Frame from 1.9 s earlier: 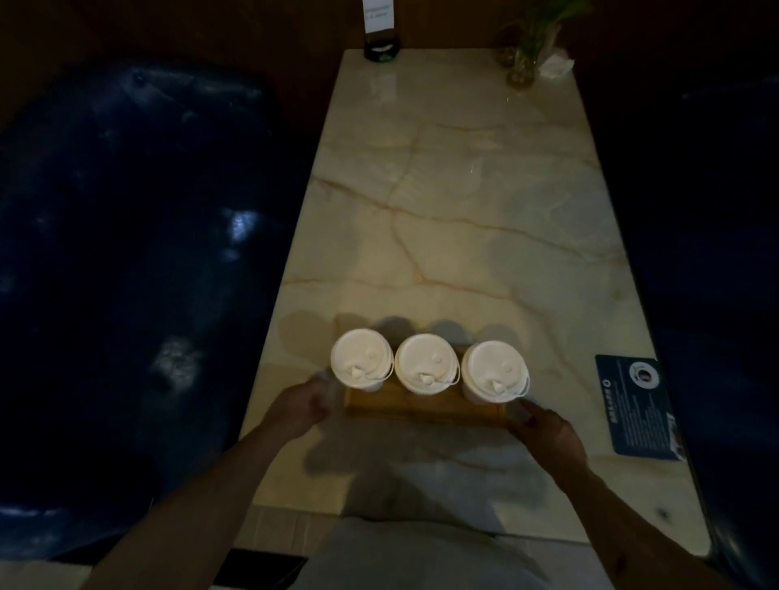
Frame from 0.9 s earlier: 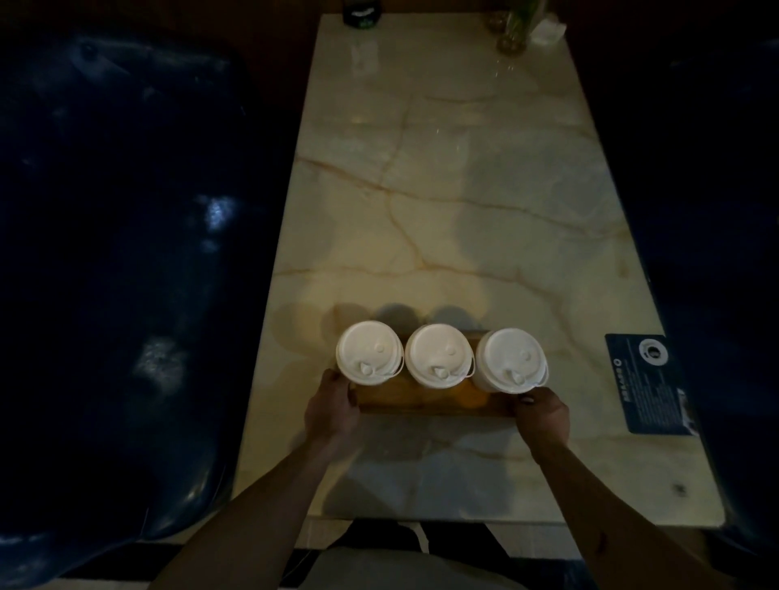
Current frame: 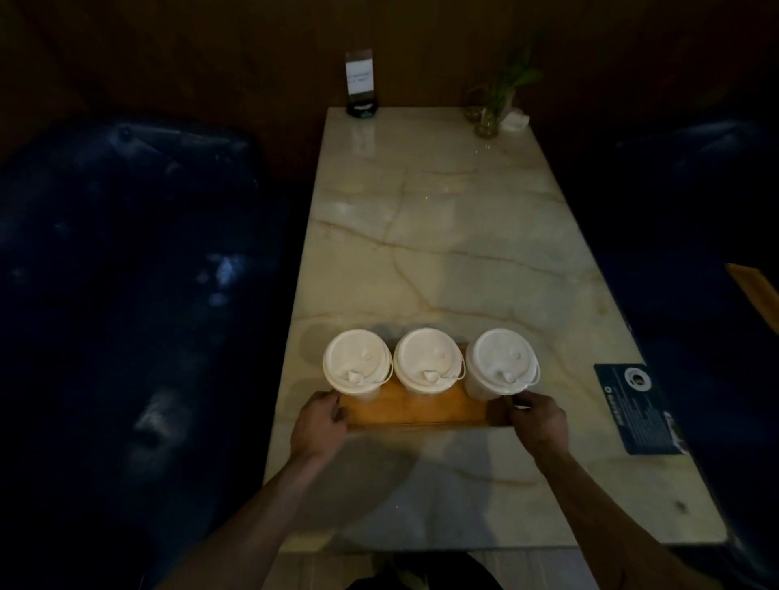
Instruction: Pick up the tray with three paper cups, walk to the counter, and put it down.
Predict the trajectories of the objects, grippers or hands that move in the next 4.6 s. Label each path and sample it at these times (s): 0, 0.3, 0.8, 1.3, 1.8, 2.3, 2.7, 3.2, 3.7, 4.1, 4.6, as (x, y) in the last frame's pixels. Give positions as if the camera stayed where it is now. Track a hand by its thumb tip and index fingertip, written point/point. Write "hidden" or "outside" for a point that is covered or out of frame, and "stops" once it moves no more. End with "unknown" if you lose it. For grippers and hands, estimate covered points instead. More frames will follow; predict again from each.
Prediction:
wooden tray with three lidded paper cups: (426, 399) (414, 400) (402, 425) (400, 510) outside outside outside hidden hidden hidden hidden
left hand: (341, 410)/(342, 406) (325, 414)/(326, 409) (298, 472)/(304, 463) outside outside outside unknown
right hand: (504, 402)/(499, 394) (497, 402)/(494, 391) (497, 423)/(489, 400) (489, 463)/(473, 444) (442, 566)/(448, 586) outside outside unknown

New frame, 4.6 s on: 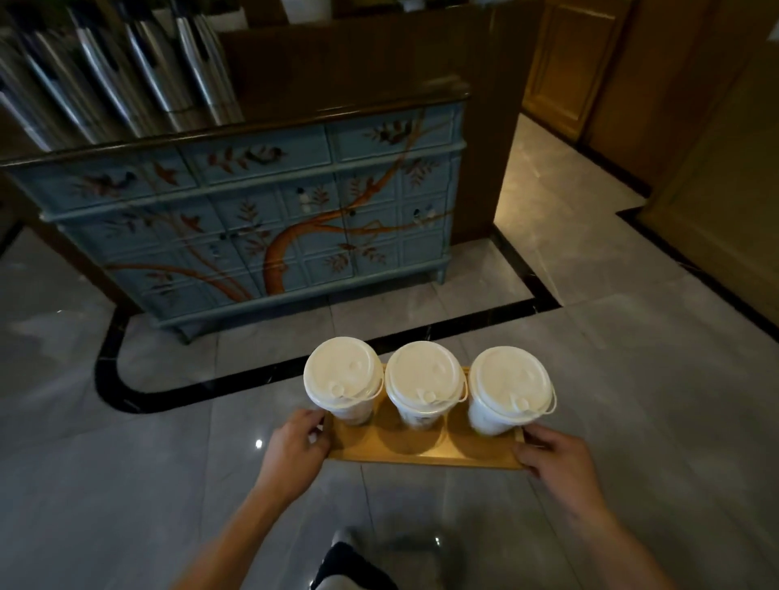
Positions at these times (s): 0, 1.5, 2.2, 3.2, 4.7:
wooden tray with three lidded paper cups: (424, 426) (309, 228) (325, 153) (292, 87) (315, 81)
left hand: (325, 429)/(337, 415) (247, 240)/(254, 240) (273, 161)/(279, 155) (248, 101)/(252, 95) (278, 95)/(283, 88)
right hand: (511, 449)/(503, 428) (363, 231)/(357, 222) (371, 158)/(369, 152) (333, 90)/(326, 71) (350, 84)/(345, 76)

